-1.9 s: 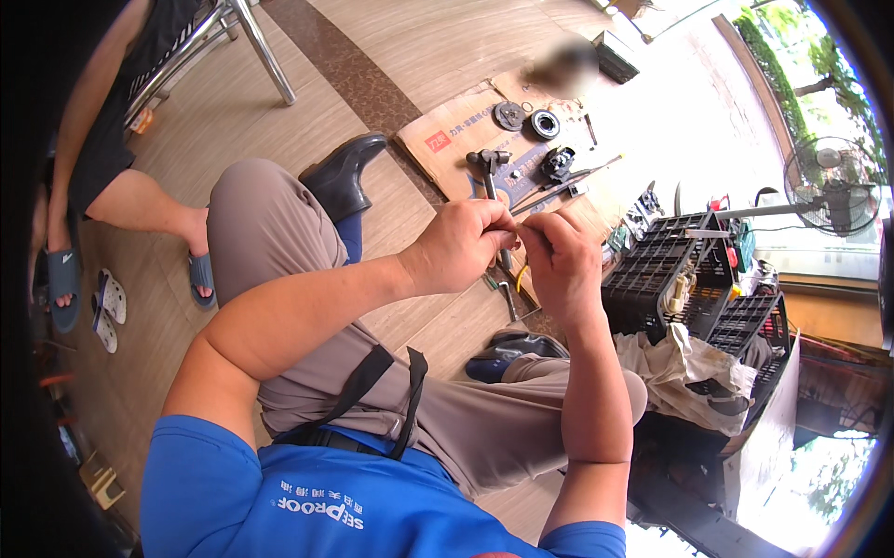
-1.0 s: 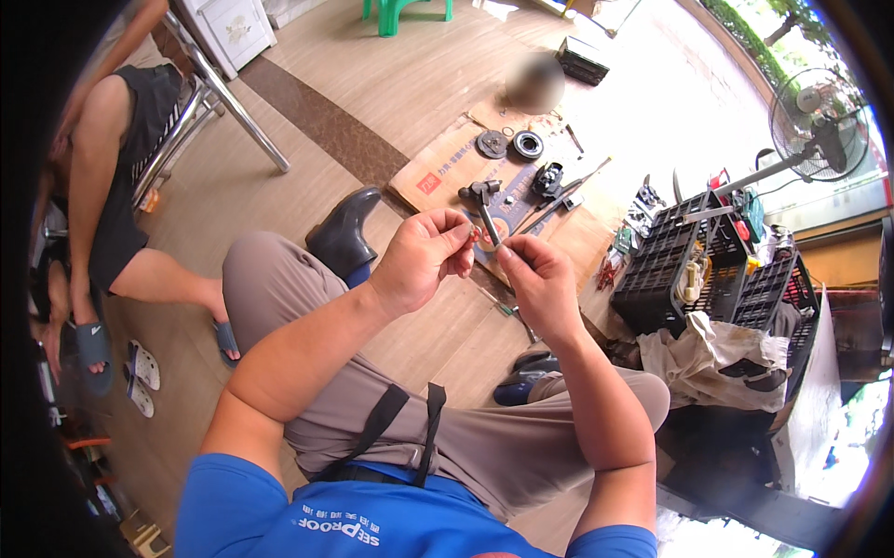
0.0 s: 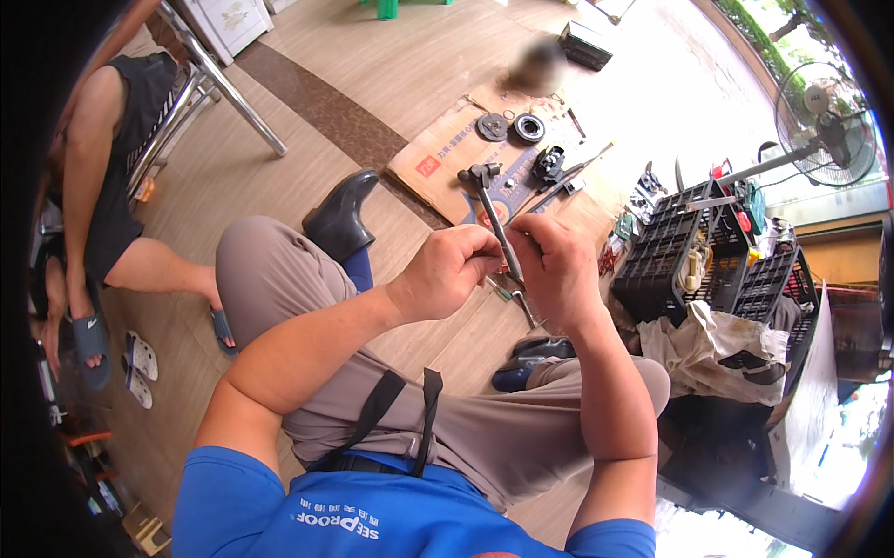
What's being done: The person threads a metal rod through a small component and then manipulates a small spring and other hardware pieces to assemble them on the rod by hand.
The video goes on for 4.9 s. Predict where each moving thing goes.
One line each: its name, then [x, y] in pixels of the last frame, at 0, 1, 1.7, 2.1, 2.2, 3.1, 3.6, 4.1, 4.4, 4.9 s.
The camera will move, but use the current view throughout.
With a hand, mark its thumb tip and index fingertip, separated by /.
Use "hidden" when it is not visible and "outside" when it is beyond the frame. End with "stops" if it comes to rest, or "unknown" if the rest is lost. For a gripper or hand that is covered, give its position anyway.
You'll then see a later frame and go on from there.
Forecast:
small ring component wound with thin copper wire: [501, 268] [489, 231] [486, 227] [487, 231] [488, 230] [505, 255] [490, 231] [491, 231] [488, 233] [495, 245]
left hand: [498, 260]/[499, 259] [482, 218]/[484, 228] [479, 214]/[482, 224] [482, 216]/[485, 226] [481, 215]/[485, 226] [496, 252]/[497, 253] [483, 218]/[487, 228] [483, 223]/[486, 231] [482, 221]/[485, 228] [489, 238]/[488, 239]
right hand: [515, 235]/[519, 237] [499, 239]/[493, 209] [490, 244]/[491, 242] [498, 247]/[500, 243] [496, 248]/[498, 244] [510, 238]/[514, 234] [500, 246]/[499, 249] [491, 245]/[487, 222] [492, 246]/[492, 245] [501, 244]/[506, 240]

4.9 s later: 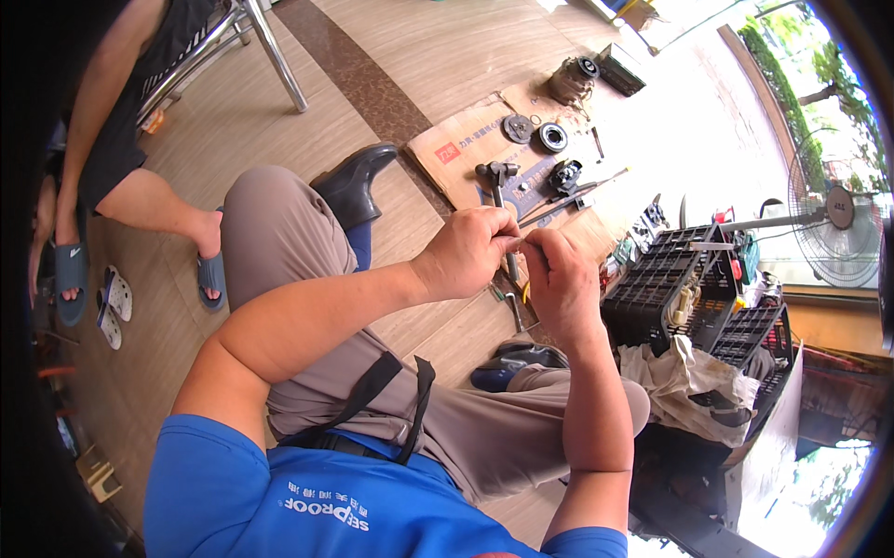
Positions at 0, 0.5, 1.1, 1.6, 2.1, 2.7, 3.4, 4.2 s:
left hand: [513, 238]/[511, 239] [517, 228]/[516, 237] [509, 215]/[510, 228] [510, 222]/[509, 230] [522, 251]/[518, 251] [520, 242]/[519, 247] [508, 229]/[506, 233] [510, 236]/[508, 237]
right hand: [526, 246]/[531, 243] [534, 240]/[531, 244] [515, 240]/[512, 221] [516, 249]/[516, 246] [536, 243]/[536, 241] [533, 240]/[532, 242] [515, 245]/[509, 232] [522, 252]/[524, 249]

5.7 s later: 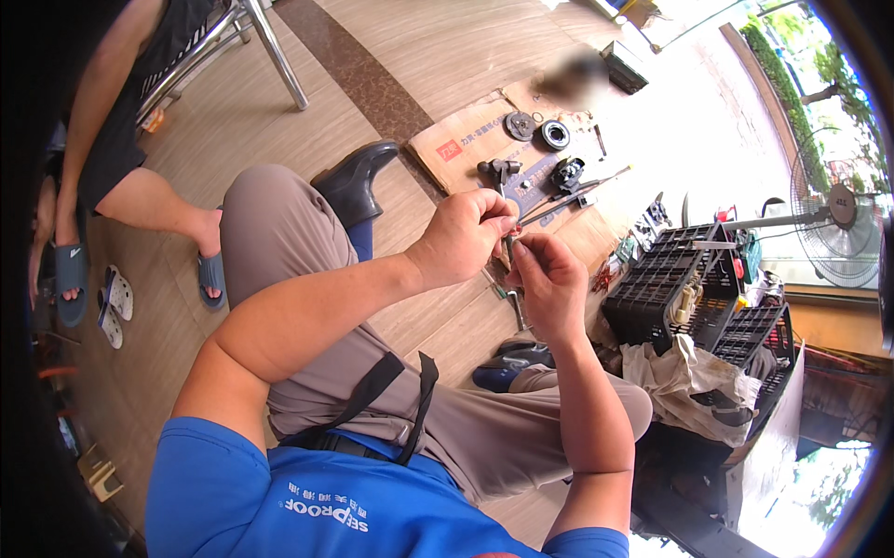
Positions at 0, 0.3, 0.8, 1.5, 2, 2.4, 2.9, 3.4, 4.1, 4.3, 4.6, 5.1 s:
small ring component wound with thin copper wire: [515, 232] [519, 235] [527, 252] [514, 233] [518, 239] [524, 252] [519, 231] [514, 233] [524, 254] [522, 254] [527, 255] [515, 225]
left hand: [512, 217]/[512, 226] [512, 228]/[510, 232] [521, 244]/[518, 246] [511, 219]/[512, 225] [513, 232]/[510, 235] [516, 242]/[514, 243] [514, 219]/[514, 227] [510, 221]/[512, 224] [521, 245]/[518, 243] [521, 248]/[515, 248] [521, 247]/[518, 250] [511, 213]/[513, 222]
right hand: [516, 246]/[514, 246] [521, 252]/[524, 247] [536, 240]/[536, 241] [520, 241]/[514, 230] [525, 249]/[527, 246] [534, 242]/[536, 239] [541, 239]/[537, 226] [515, 246]/[511, 244] [533, 246]/[536, 243] [530, 248]/[533, 244] [535, 239]/[537, 238] [521, 251]/[522, 239]

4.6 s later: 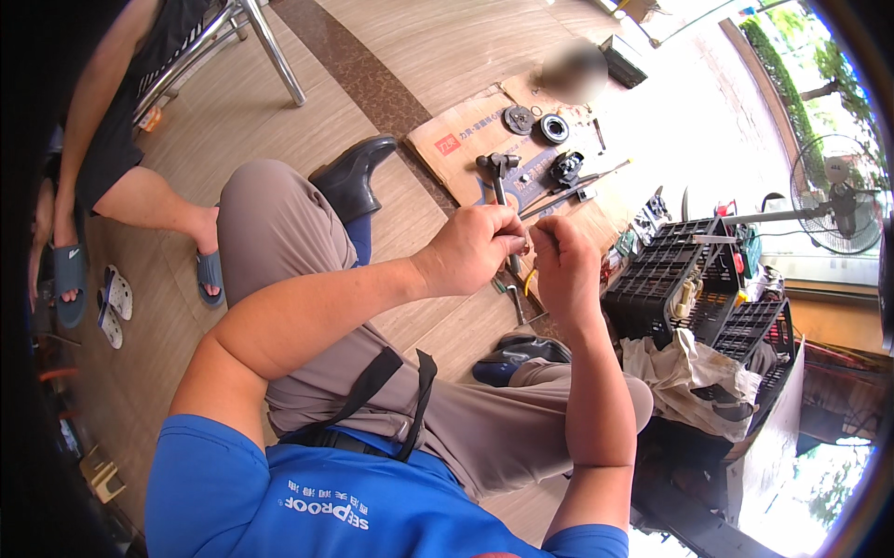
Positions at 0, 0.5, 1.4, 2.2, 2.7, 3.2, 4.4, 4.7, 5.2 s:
small ring component wound with thin copper wire: [527, 248] [515, 218] [525, 246] [516, 216] [511, 229] [520, 231] [520, 223] [516, 224] [527, 247]
left hand: [520, 240]/[518, 244] [510, 206]/[513, 215] [518, 239]/[517, 241] [512, 206]/[514, 215] [510, 212]/[510, 221] [513, 227]/[511, 229] [513, 217]/[515, 222] [513, 211]/[511, 220] [518, 236]/[518, 239]
right hand: [535, 233]/[536, 231] [521, 244]/[522, 232] [536, 236]/[538, 233] [533, 239]/[525, 244] [517, 238]/[513, 228] [526, 245]/[528, 240] [526, 245]/[525, 234] [516, 252]/[517, 236] [537, 237]/[540, 235]

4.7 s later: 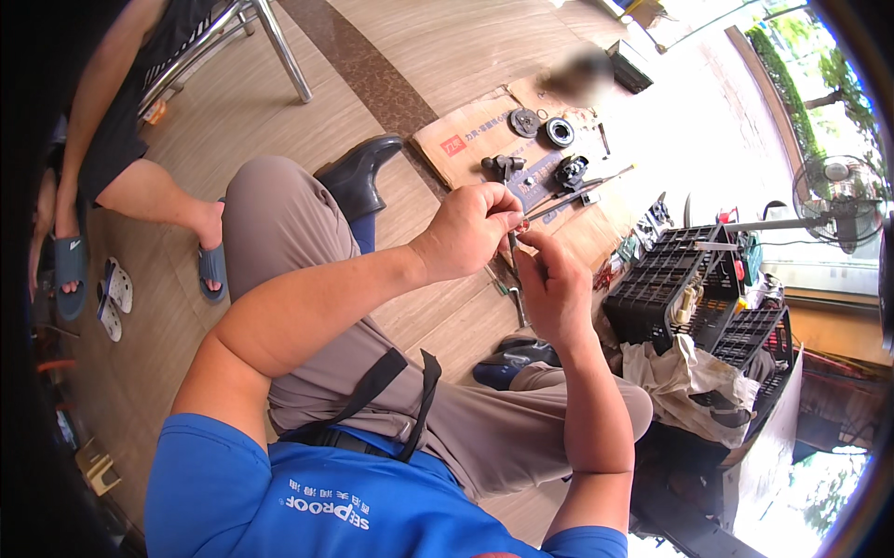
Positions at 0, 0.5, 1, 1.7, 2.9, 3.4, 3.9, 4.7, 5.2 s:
small ring component wound with thin copper wire: [522, 227] [533, 250] [525, 224] [523, 231] [529, 233] [522, 229] [530, 251] [526, 229] [523, 233]
left hand: [520, 214]/[518, 223] [525, 240]/[524, 242] [521, 214]/[521, 224] [517, 224]/[516, 224] [524, 224]/[524, 231] [518, 224]/[518, 226] [524, 243]/[521, 246] [520, 226]/[520, 229] [517, 226]/[517, 228]
right hand: [522, 255]/[523, 239] [543, 240]/[546, 239] [533, 242]/[527, 249] [523, 244]/[522, 243] [536, 241]/[536, 238] [526, 252]/[528, 242] [545, 240]/[547, 236] [537, 236]/[529, 219] [524, 248]/[523, 249]

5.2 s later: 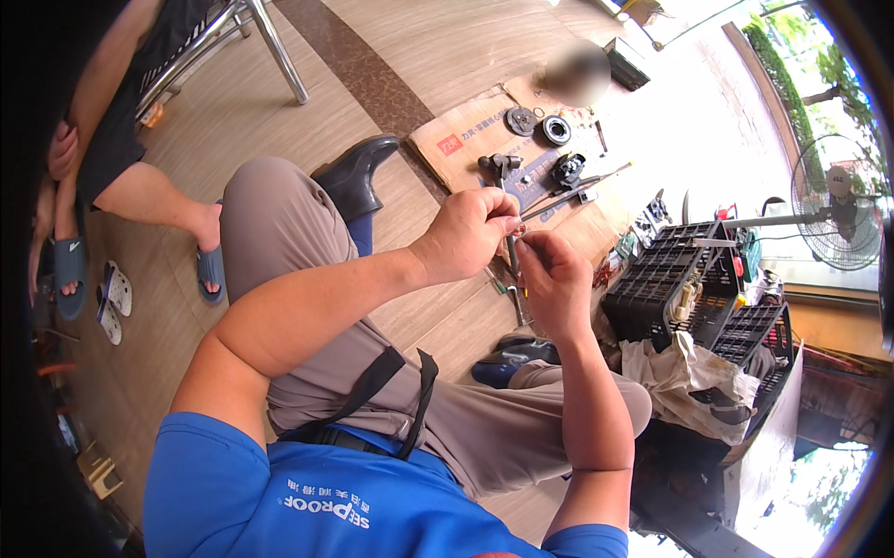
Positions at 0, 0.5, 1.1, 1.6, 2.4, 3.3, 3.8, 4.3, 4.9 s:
small ring component wound with thin copper wire: [518, 230] [523, 240] [525, 227] [519, 224] [526, 247] [522, 228] [517, 229] [524, 244] [518, 221]
right hand: [520, 246]/[519, 246] [532, 243]/[534, 242] [529, 241]/[529, 236] [525, 247]/[526, 241] [539, 238]/[540, 236] [531, 237]/[525, 216] [518, 244]/[518, 241] [537, 240]/[538, 237] [527, 245]/[527, 237]

